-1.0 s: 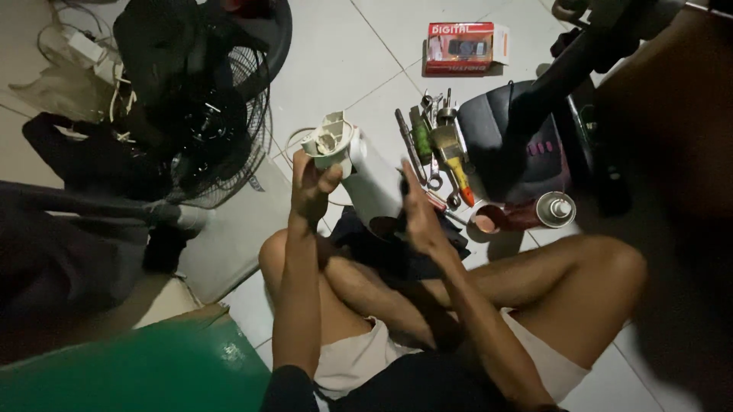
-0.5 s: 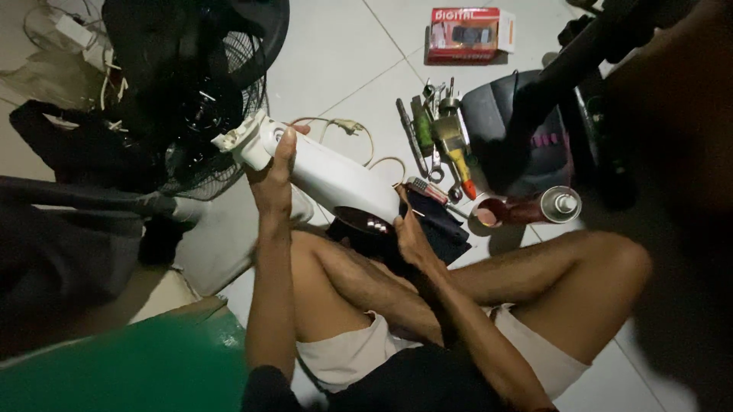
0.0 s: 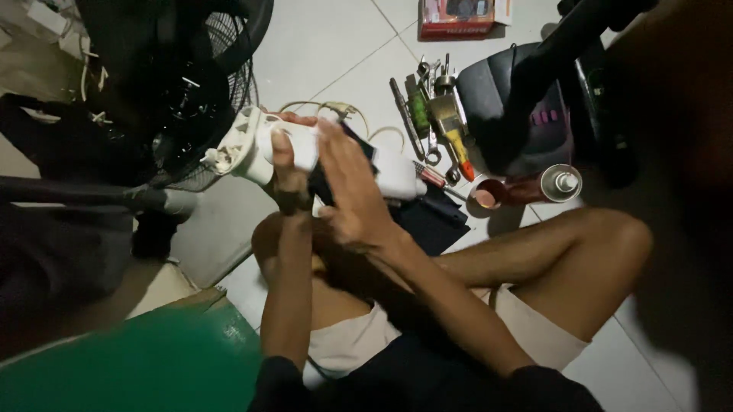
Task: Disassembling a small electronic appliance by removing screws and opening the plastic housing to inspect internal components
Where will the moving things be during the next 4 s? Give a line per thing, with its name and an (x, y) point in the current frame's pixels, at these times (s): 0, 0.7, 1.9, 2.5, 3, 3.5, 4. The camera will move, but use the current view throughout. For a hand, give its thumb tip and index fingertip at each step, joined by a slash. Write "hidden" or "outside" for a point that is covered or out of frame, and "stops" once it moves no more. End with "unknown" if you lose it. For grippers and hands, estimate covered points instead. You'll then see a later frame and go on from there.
white plastic fan stand housing: (312, 151) (315, 156) (332, 142) (364, 143) (347, 130) (351, 130) (350, 139)
small dark wiping cloth: (344, 158) (350, 160) (367, 156) (412, 171) (376, 151) (391, 159) (405, 173)
left hand: (284, 123)/(300, 113) (285, 137)/(285, 115) (333, 132)/(319, 92) (370, 130)/(349, 83) (320, 90)/(333, 62) (327, 99)/(338, 68) (315, 126)/(328, 77)
right hand: (310, 217)/(323, 135) (338, 188)/(339, 134) (384, 158)/(381, 113) (417, 174)/(419, 137) (384, 175)/(385, 103) (384, 178)/(399, 115) (400, 183)/(409, 141)

